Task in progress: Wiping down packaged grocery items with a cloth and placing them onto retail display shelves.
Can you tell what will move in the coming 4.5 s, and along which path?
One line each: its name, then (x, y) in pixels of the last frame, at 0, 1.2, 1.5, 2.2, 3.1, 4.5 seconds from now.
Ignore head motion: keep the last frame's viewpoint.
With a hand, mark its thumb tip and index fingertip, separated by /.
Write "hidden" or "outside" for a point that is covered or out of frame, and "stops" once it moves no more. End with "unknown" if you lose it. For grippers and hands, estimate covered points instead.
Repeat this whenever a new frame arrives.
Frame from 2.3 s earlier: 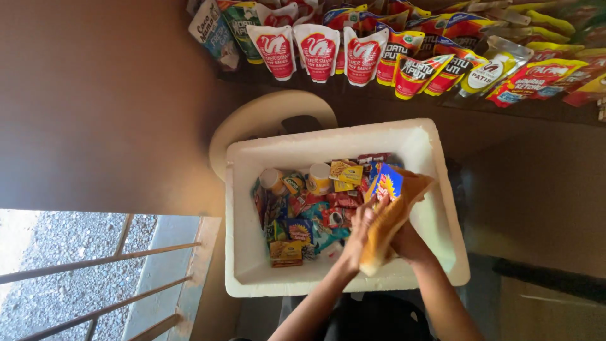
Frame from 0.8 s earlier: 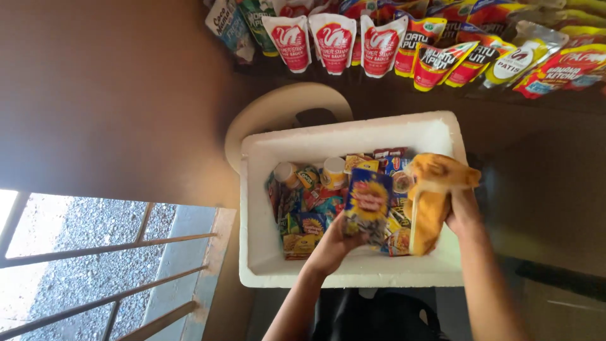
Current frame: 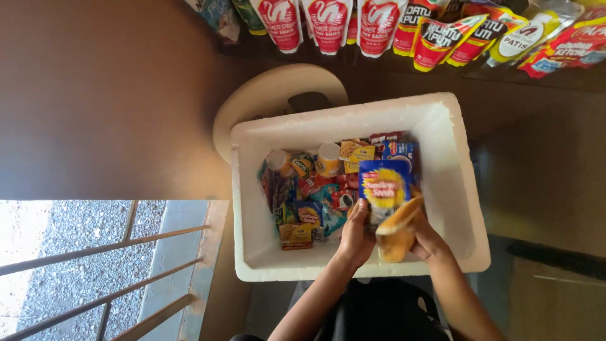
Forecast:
orange cloth: (399, 232) hidden hidden hidden hidden (409, 198)
teal candy bag: (331, 207) hidden hidden hidden hidden (331, 186)
left hand: (362, 198)/(377, 192) outside outside outside (518, 17)/outside (332, 195)/(329, 177)
right hand: (402, 213)/(393, 195) outside outside outside outside (417, 190)/(428, 184)

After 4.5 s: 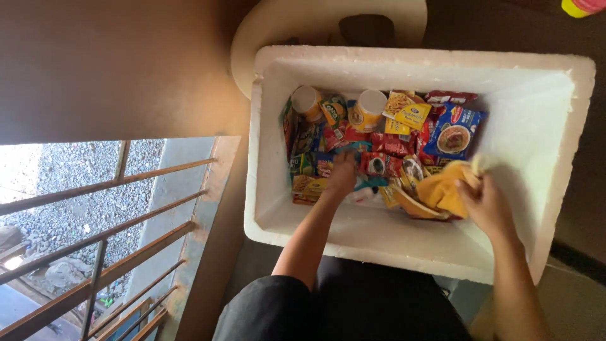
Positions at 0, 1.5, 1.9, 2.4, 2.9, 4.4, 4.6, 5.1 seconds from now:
orange cloth: (443, 191) (448, 172) (429, 171) (442, 170) (459, 165) (470, 121) (483, 154) (464, 202)
teal candy bag: (358, 163) (399, 156) (400, 207) (413, 172) (446, 149) (448, 173) (435, 190) (490, 164)
left hand: (353, 170)/(353, 149) (381, 157)/(412, 159) (405, 169)/(421, 159) (401, 164)/(426, 163) (431, 178)/(431, 134) (451, 216)/(447, 152) (432, 219)/(437, 165) (444, 195)/(435, 142)
right hand: (456, 185)/(468, 179) (450, 261)/(430, 240) (423, 173)/(418, 155) (472, 159)/(456, 146) (471, 161)/(457, 148) (453, 143)/(463, 121) (493, 141)/(476, 124) (471, 144)/(452, 132)

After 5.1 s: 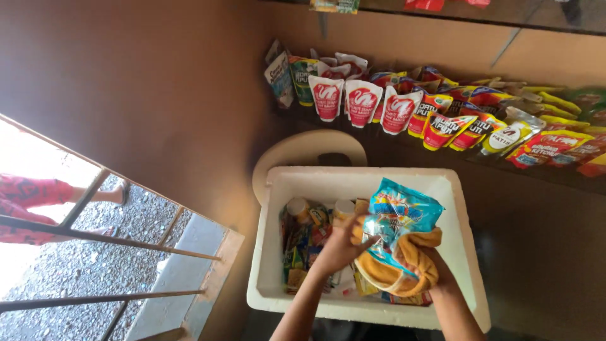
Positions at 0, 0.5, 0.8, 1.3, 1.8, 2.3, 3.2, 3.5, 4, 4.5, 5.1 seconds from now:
orange cloth: (407, 265) (406, 256) (397, 247) (417, 249) (388, 250) (402, 238) (397, 241) (419, 263) (407, 259) (407, 269) (400, 222)
teal candy bag: (401, 220) (372, 238) (364, 228) (364, 246) (361, 228) (337, 219) (378, 225) (370, 229) (405, 217) (377, 233) (380, 235)
left hand: (378, 242)/(368, 211) (361, 233)/(358, 213) (351, 223)/(345, 225) (343, 224)/(348, 223) (341, 218)/(343, 215) (327, 207)/(320, 198) (377, 226)/(371, 213) (353, 207)/(357, 206) (376, 224)/(363, 191) (367, 232)/(366, 213) (390, 254)/(385, 211)
right hand: (399, 219)/(387, 213) (404, 227)/(390, 221) (404, 229)/(391, 223) (409, 228)/(400, 229) (393, 231)/(380, 233) (409, 245)/(401, 240) (399, 231)/(393, 226) (404, 227)/(398, 213) (425, 252)/(411, 196) (407, 240)/(398, 243) (403, 227)/(397, 215)

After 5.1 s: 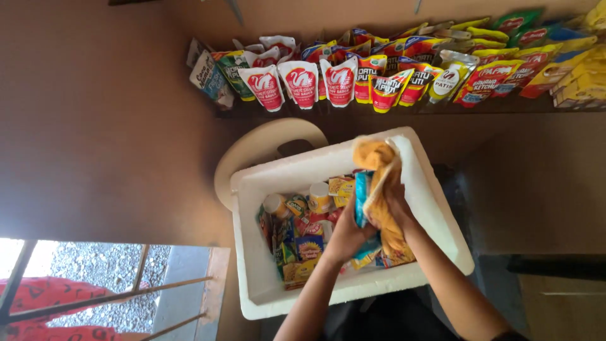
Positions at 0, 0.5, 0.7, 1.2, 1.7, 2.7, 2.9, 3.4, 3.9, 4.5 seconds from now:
orange cloth: (381, 189) (409, 204) (376, 199) (383, 228) (386, 191) (348, 286) (348, 286) hidden hidden hidden
teal candy bag: (364, 208) (355, 203) (330, 185) (358, 190) (333, 188) (238, 127) (240, 109) (106, 101) outside outside
left hand: (378, 226)/(363, 181) (355, 215)/(345, 186) (341, 191)/(324, 175) (347, 190)/(343, 176) (321, 179)/(321, 172) (209, 110)/(221, 81) (208, 96)/(221, 69) (159, 88)/(132, 63) outside outside
right hand: (384, 196)/(377, 182) (375, 203)/(375, 188) (382, 199)/(382, 183) (383, 187)/(385, 167) (372, 197)/(376, 177) (307, 122)/(326, 49) (308, 108)/(324, 55) (250, 93)/(256, 36) (93, 44)/outside (122, 44)/outside

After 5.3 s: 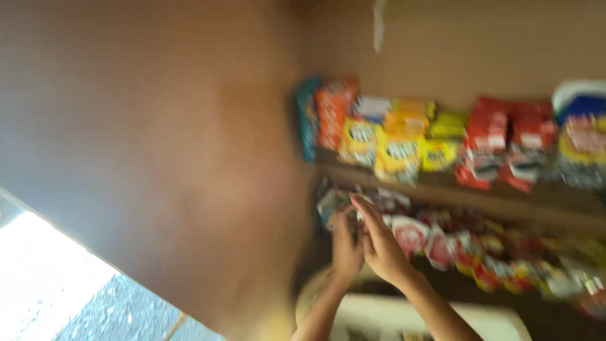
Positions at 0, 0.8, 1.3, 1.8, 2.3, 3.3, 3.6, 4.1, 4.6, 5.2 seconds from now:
red and orange sachets: hidden hidden hidden hidden hidden outside outside outside outside (408, 340)
left hand: (362, 226)/(355, 206) outside outside outside outside outside outside outside outside outside
right hand: (365, 231)/(356, 196) outside outside outside outside outside outside outside outside outside

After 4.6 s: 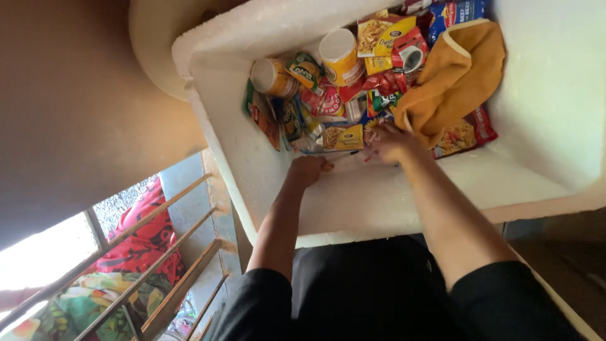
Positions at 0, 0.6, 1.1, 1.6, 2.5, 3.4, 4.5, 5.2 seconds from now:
orange cloth: (454, 81) (465, 79) (442, 98) (427, 137) (440, 138) (402, 177) (404, 152) (423, 164)
blue sunflower seeds packet: (381, 128) (432, 117) (413, 143) (378, 136) (400, 159) (394, 135) hidden (417, 163)
red and orange sachets: (326, 167) (389, 147) stops
left hand: (319, 174)/(330, 165) (385, 121)/(376, 101) (395, 164)/(391, 152) (391, 140)/(392, 132) (385, 166)/(403, 158) (380, 168)/(400, 158) (371, 168)/(396, 152) (410, 181)/(388, 148)
right hand: (366, 155)/(354, 146) (452, 124)/(446, 103) (443, 138)/(453, 129) (444, 156)/(447, 145) (456, 138)/(460, 120) (389, 205)/(381, 176) (399, 177)/(401, 144) (408, 163)/(411, 151)

